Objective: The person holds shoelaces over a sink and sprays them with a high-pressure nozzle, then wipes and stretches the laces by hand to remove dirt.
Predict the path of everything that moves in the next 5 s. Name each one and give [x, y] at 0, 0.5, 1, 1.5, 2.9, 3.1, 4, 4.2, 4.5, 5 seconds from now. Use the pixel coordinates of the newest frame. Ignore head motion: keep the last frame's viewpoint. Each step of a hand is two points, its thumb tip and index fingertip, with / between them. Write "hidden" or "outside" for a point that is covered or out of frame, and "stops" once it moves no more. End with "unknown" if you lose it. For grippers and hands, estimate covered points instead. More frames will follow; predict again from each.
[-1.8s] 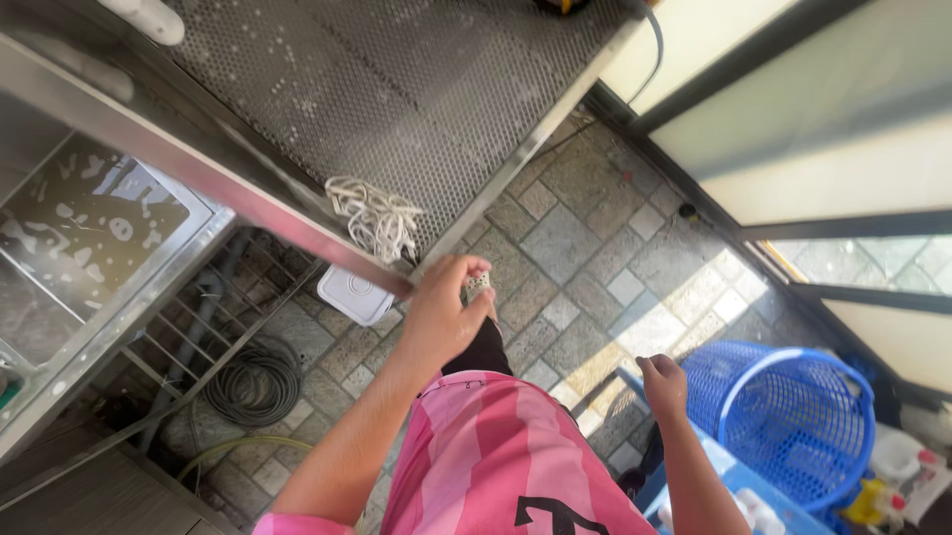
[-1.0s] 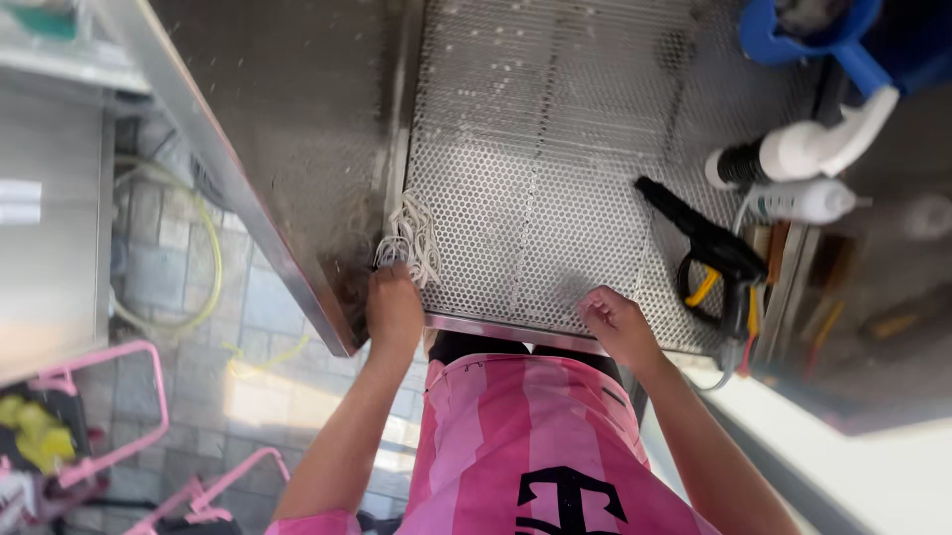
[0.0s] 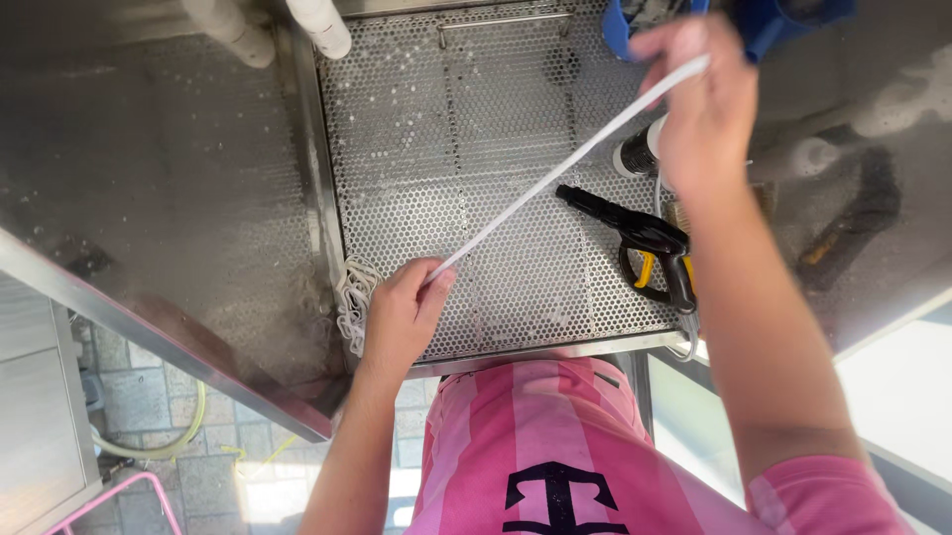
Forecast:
white shoelace: [565, 166] [508, 114] [476, 100] [488, 93] [475, 24] [464, 13] [486, 43] [502, 140] [538, 253] [541, 282]
left hand: [450, 274]/[442, 269] [419, 291]/[413, 291] [416, 182]/[408, 170] [430, 226]/[417, 209] [474, 280]/[466, 289] [430, 245]/[431, 251] [496, 337]/[506, 351] [516, 368]/[528, 365] [544, 408]/[547, 409] [559, 426]/[565, 422]
right hand: [689, 43]/[646, 56] outside [535, 18]/[542, 9] [505, 60]/[507, 66] [581, 312]/[585, 309] [603, 329]/[603, 325] [544, 336]/[544, 333] [544, 356]/[538, 350] [560, 391]/[553, 386] [560, 404]/[561, 402]

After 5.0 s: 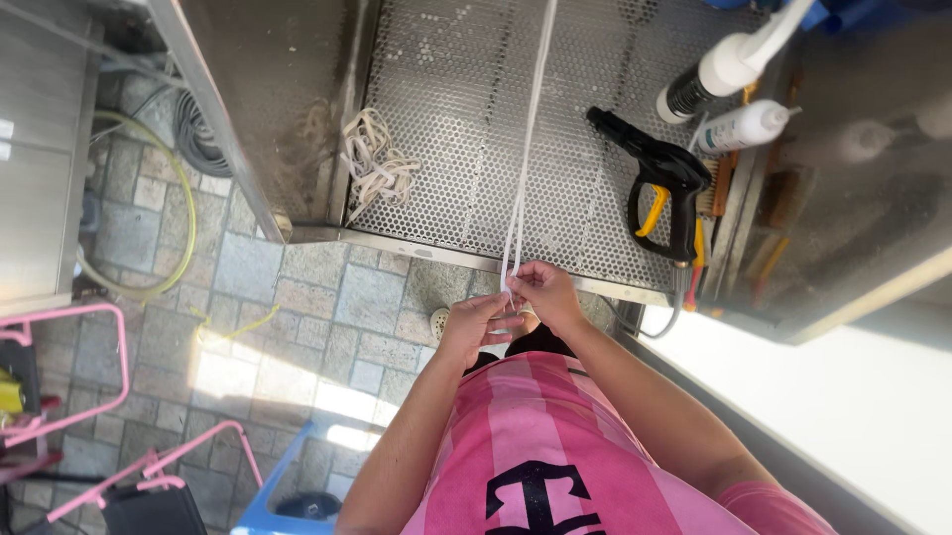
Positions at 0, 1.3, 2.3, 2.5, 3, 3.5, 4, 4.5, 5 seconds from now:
white shoelace: [530, 141] [529, 145] [517, 191] [502, 209] [519, 234] [515, 237] [514, 233] [512, 233] [522, 222]
black and yellow spray gun: [669, 166] [669, 166] [655, 219] [658, 305] [584, 515] [573, 533] [568, 529] [575, 512] [592, 472]
left hand: [502, 295]/[509, 300] [504, 308]/[503, 299] [482, 342]/[485, 345] [475, 345]/[482, 345] [504, 348]/[509, 348] [510, 349]/[514, 351] [511, 351]/[513, 354] [509, 360]/[511, 364] [512, 360]/[514, 362]
right hand: [510, 280]/[512, 280] [501, 281]/[500, 282] [635, 265]/[647, 258] [647, 362]/[629, 359] outside outside outside outside outside

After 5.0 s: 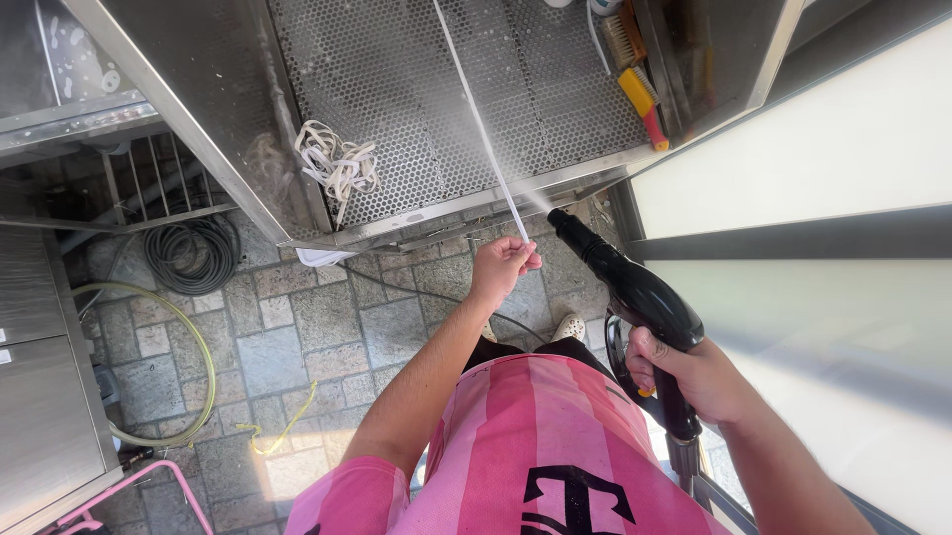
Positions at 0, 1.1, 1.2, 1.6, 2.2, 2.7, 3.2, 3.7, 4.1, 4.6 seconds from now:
white shoelace: [478, 119] [494, 83] [501, 76] [481, 63] [459, 73] [458, 62] [452, 47] [448, 37] stops
black and yellow spray gun: [649, 300] [551, 144] [564, 146] [561, 151] [617, 186] [587, 186] [585, 125] [580, 37] [582, 8] [576, 36]
left hand: [531, 246]/[533, 250] [556, 218]/[557, 225] [561, 229]/[555, 225] [514, 134]/[525, 140] [497, 174]/[507, 176] [493, 164]/[500, 164] [492, 159]/[498, 159] stops
right hand: [638, 333]/[639, 355] [540, 196]/[546, 189] [548, 195]/[554, 183] [555, 191]/[560, 184] [602, 222]/[601, 224] [568, 220]/[582, 239] [559, 154]/[571, 168] [550, 73]/[559, 82] [552, 45]/[560, 53] [547, 68]/[554, 74]

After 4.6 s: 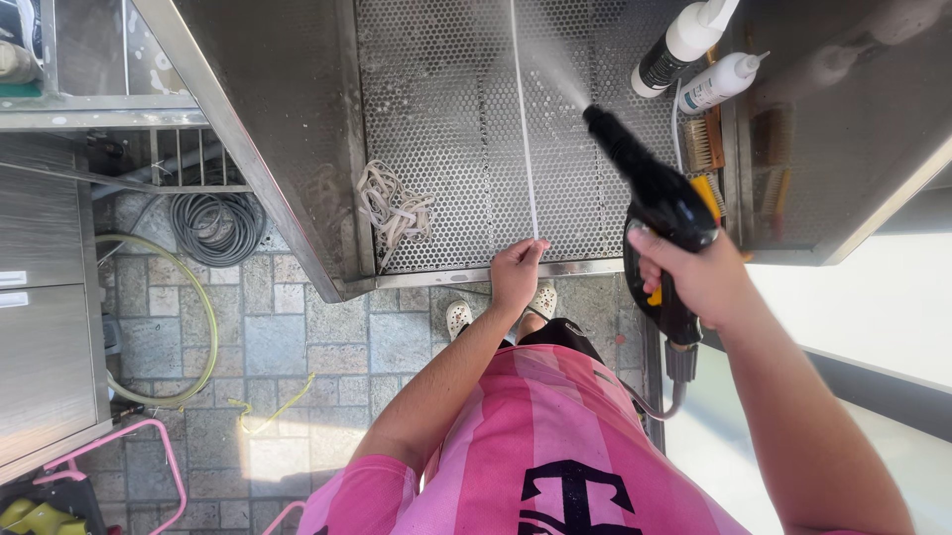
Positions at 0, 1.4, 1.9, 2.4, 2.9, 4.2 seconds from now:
white shoelace: [524, 122] [484, 165] [511, 111] [493, 20] [533, 12] [536, 169]
black and yellow spray gun: [669, 202] [627, 306] [643, 170] [655, 75] [642, 56] [642, 56]
left hand: [540, 244]/[546, 243] [475, 260]/[471, 257] [518, 294]/[512, 288] [510, 166]/[513, 155] [548, 188]/[547, 183] [513, 181]/[522, 174]
right hand: [633, 236]/[639, 239] [607, 327]/[612, 331] [628, 194]/[643, 196] [660, 139]/[688, 103] [543, 145]/[520, 128] [583, 186]/[589, 151]

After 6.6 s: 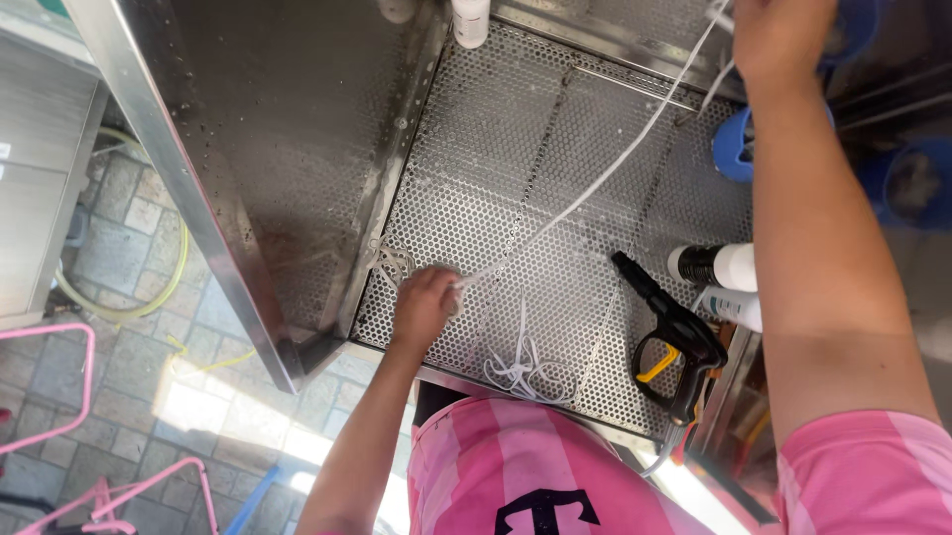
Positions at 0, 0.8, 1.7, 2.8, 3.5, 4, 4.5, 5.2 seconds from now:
white shoelace: [617, 163] [578, 170] [613, 83] [556, 363] [529, 401] [500, 378] [487, 397] [537, 345]
left hand: [457, 291]/[456, 278] [462, 285]/[452, 256] [480, 258]/[483, 253] [499, 509]/[516, 507] outside [443, 515]/[433, 509] outside [479, 508]/[489, 510]
right hand: [743, 27]/[750, 7] [619, 109]/[629, 102] [560, 322]/[553, 323] outside/[519, 531] outside [454, 522]/[459, 521] [444, 514]/[441, 515] [488, 489]/[485, 485]

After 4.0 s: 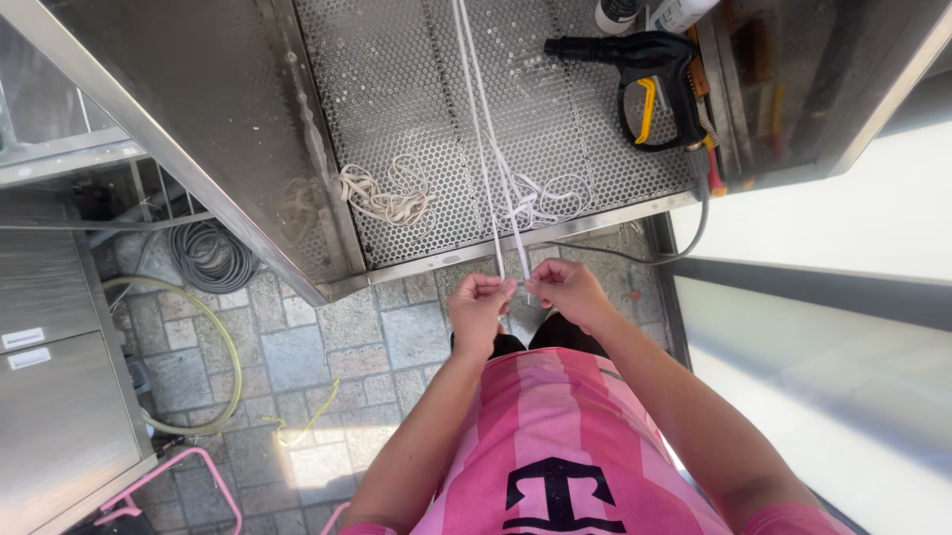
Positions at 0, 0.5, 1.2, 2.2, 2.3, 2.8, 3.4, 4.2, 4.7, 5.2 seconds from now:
white shoelace: [486, 134] [479, 138] [497, 77] [519, 139] [526, 150] [532, 156] [529, 148] [528, 156] [518, 152] [517, 139]
black and yellow spray gun: [652, 55] [652, 55] [652, 55] [706, 184] [747, 248] [712, 415] [682, 402] [674, 396] [704, 304] [699, 202]
left hand: [514, 281]/[503, 284] [504, 295]/[501, 288] [537, 244]/[548, 249] [566, 285]/[570, 289] [574, 285]/[576, 290] [575, 281]/[579, 287] [579, 284]/[584, 288] [573, 289]/[577, 290] [567, 294]/[571, 298] [567, 291]/[567, 299]
right hand: [528, 286]/[533, 285] [515, 280]/[514, 284] [538, 237]/[534, 239] [743, 225]/[705, 223] [778, 298]/[736, 306] [738, 493]/[696, 478] [706, 477]/[673, 470] [695, 461]/[668, 461] [725, 383]/[691, 386] [718, 275]/[687, 288]

